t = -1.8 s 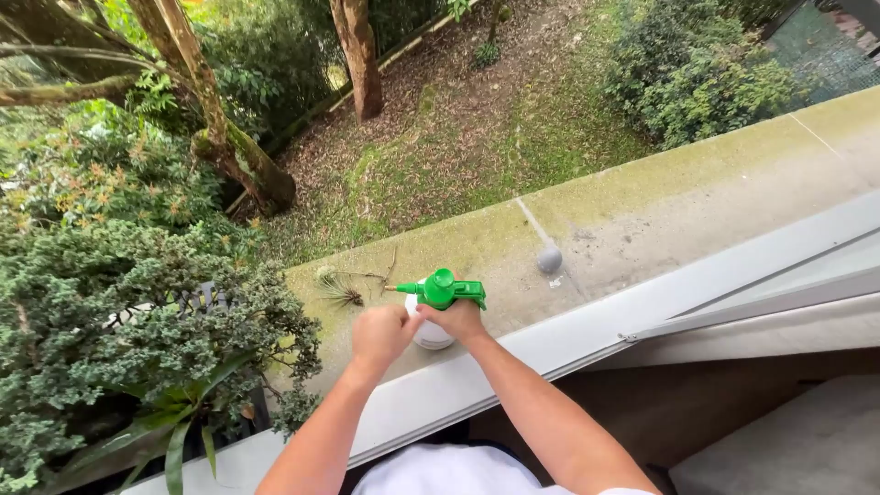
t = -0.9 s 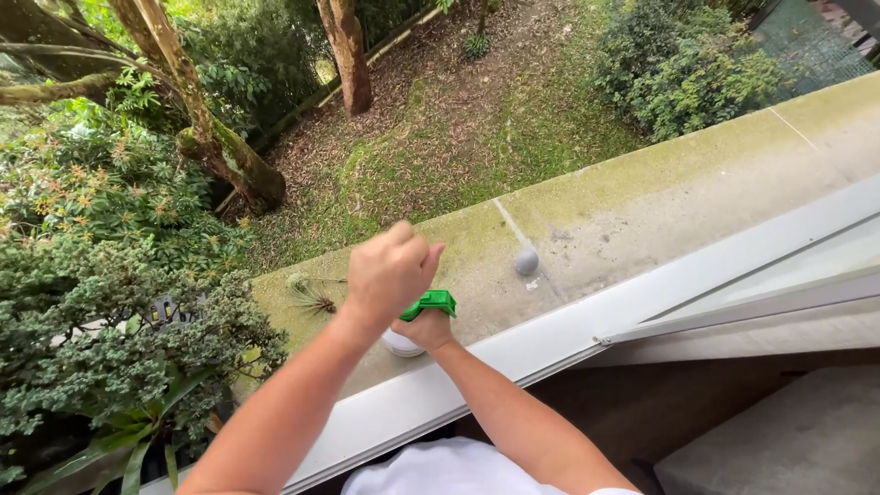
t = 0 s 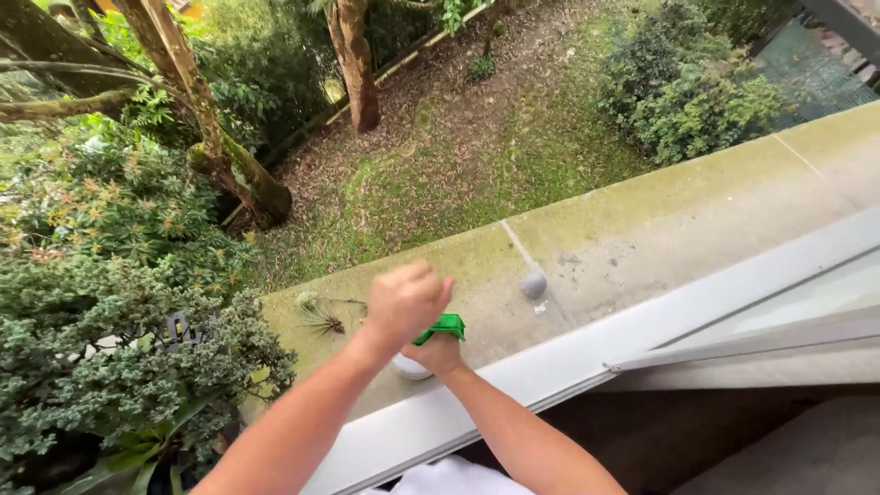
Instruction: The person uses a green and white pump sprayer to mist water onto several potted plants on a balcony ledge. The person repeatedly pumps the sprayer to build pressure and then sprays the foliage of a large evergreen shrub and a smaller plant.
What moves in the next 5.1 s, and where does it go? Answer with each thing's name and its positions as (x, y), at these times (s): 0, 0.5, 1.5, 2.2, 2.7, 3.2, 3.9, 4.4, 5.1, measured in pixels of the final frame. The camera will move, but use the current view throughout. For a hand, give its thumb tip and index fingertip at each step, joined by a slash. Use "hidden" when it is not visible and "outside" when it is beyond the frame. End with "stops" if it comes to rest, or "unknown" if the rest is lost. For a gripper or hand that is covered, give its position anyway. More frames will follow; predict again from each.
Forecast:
left hand: (448, 281)/(427, 302) (442, 294)/(423, 314) (442, 299)/(424, 319) (435, 285)/(416, 309) (440, 274)/(419, 299) (437, 277)/(416, 300) (439, 272)/(420, 295) (448, 270)/(424, 296) (443, 286)/(422, 307)

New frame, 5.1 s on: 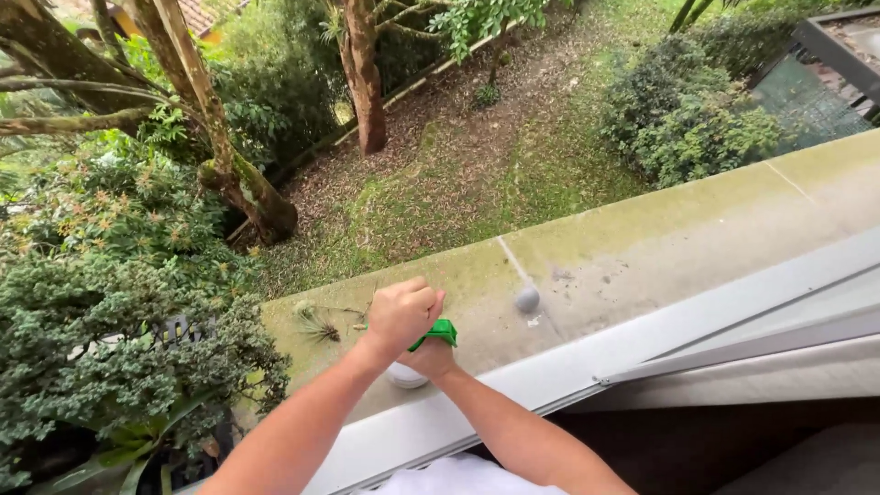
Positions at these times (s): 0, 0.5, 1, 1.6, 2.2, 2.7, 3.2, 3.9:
green and white pump sprayer: (415, 356) (415, 359) (417, 359) (421, 350) (408, 344) (343, 378) outside outside
left hand: (442, 293)/(421, 312) (438, 293)/(420, 314) (436, 310)/(421, 330) (432, 325)/(412, 292) (428, 344)/(392, 313) (373, 385)/(319, 343) outside/(268, 493) outside
right hand: (391, 357)/(411, 349) (393, 356)/(415, 349) (396, 352)/(422, 328) (463, 348)/(476, 341) (423, 336)/(435, 344) (385, 356)/(385, 377) (292, 479)/outside outside

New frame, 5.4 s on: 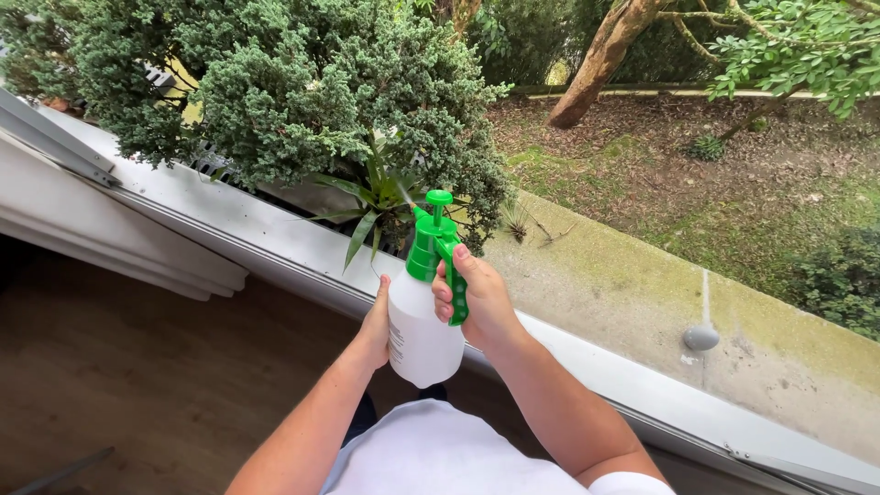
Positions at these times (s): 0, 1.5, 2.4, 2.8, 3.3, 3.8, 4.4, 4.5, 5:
green and white pump sprayer: (429, 293) (405, 300) (398, 305) (395, 312) (405, 305) (409, 301) (416, 295) (415, 298) (427, 304)
left hand: (392, 263)/(422, 280) (363, 278)/(388, 292) (358, 282)/(384, 297) (355, 286)/(384, 299) (368, 281)/(391, 295) (372, 281)/(397, 293) (380, 276)/(404, 289) (377, 279)/(401, 292) (381, 284)/(412, 293)
right hand: (460, 243)/(441, 271) (435, 264)/(420, 292) (424, 269)/(410, 296) (419, 278)/(406, 304) (445, 270)/(424, 300) (437, 268)/(423, 293) (452, 257)/(430, 289) (447, 261)/(429, 291) (468, 297)/(453, 316)

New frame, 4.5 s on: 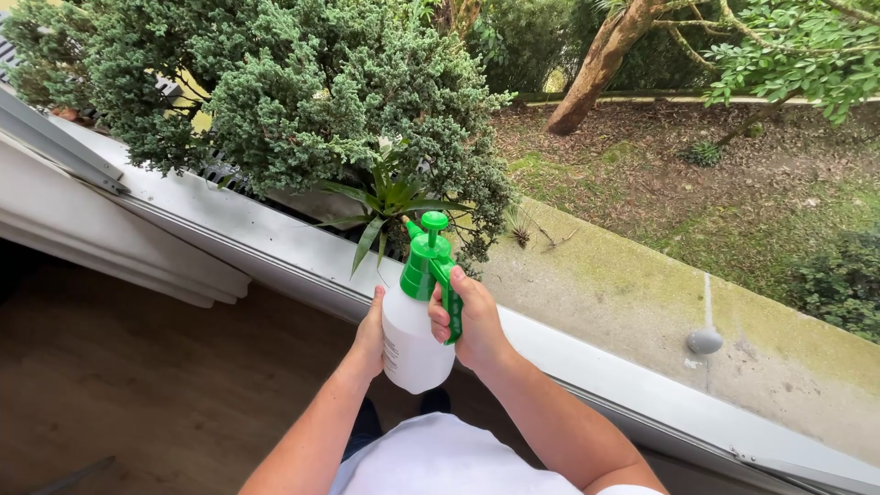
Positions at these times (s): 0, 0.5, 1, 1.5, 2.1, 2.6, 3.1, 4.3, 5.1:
green and white pump sprayer: (422, 302) (435, 308) (476, 326) (562, 326) (574, 306) (568, 309) (572, 310) (573, 305) (575, 315)
left hand: (385, 284)/(407, 297) (389, 289)/(419, 297) (430, 296)/(466, 311) (520, 268)/(536, 271) (536, 233)/(550, 233) (529, 233)/(539, 238) (536, 234)/(549, 234) (552, 260)/(550, 248) (589, 307)/(569, 271)
right hand: (455, 265)/(437, 295) (476, 301)/(461, 319) (524, 334)/(506, 350) (619, 336)/(585, 364) (620, 323)/(602, 342) (618, 327)/(601, 345) (620, 328)/(602, 346) (613, 309)/(595, 330) (611, 308)/(593, 329)

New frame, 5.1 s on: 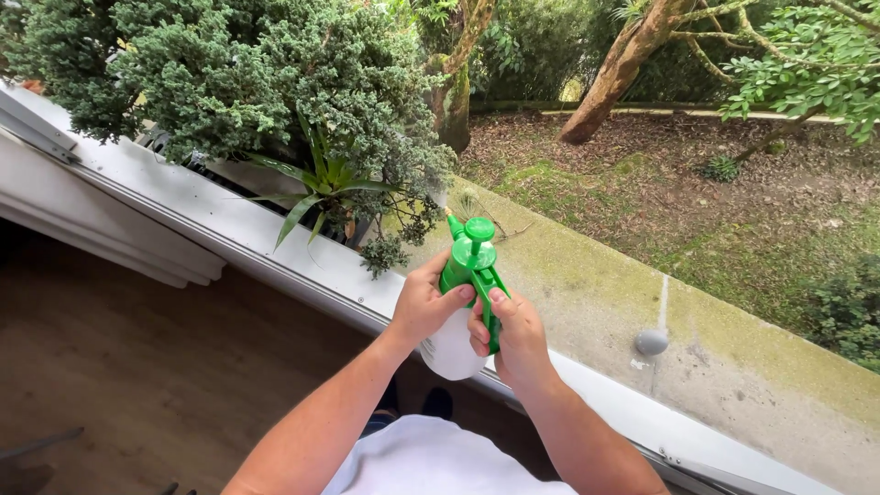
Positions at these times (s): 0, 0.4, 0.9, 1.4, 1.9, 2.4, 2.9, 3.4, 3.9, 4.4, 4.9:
green and white pump sprayer: (463, 296) (456, 320) (427, 336) (418, 333) (414, 341) (425, 363) (420, 344) (377, 378) (322, 411) (301, 400) (305, 389)
left hand: (477, 288)/(469, 253) (465, 305)/(465, 288) (443, 324)/(448, 298) (435, 329)/(432, 292) (427, 333)/(426, 307) (437, 344)/(439, 323) (436, 341)/(437, 304) (378, 378)/(395, 344) (328, 403)/(352, 380) (308, 390)/(337, 362) (305, 382)/(336, 350)
right hand: (493, 288)/(478, 310) (482, 306)/(467, 330) (461, 329)/(439, 350) (449, 330)/(428, 357) (440, 332)/(425, 361) (449, 342)/(434, 370) (444, 349)/(425, 369) (391, 392)/(383, 409) (335, 423)/(319, 436) (313, 408)/(300, 422) (315, 403)/(302, 417)

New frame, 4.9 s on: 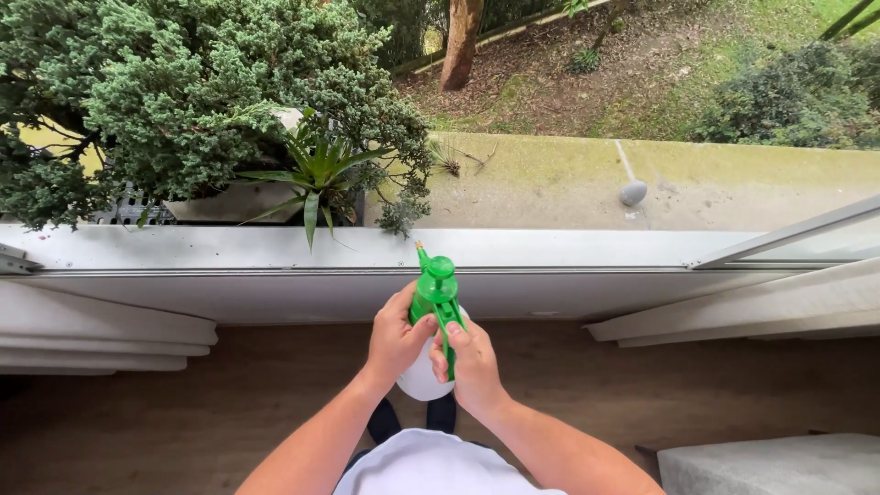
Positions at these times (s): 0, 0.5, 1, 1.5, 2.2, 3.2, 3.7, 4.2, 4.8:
green and white pump sprayer: (432, 322) (424, 337) (443, 349) (429, 315) (427, 324) (429, 295) (373, 287) (292, 304) (309, 290)
left hand: (434, 312)/(435, 284) (428, 325)/(428, 300) (447, 332)/(450, 311) (433, 318)/(428, 278) (431, 330)/(423, 286) (432, 297)/(421, 259) (387, 297)/(356, 251) (284, 306)/(296, 268) (303, 290)/(322, 253)
right hand: (448, 326)/(441, 345) (442, 337)/(437, 355) (459, 339)/(453, 359) (451, 331)/(441, 349) (447, 343)/(439, 362) (448, 307)/(444, 327) (403, 298)/(394, 323) (319, 320)/(312, 343) (334, 307)/(322, 331)

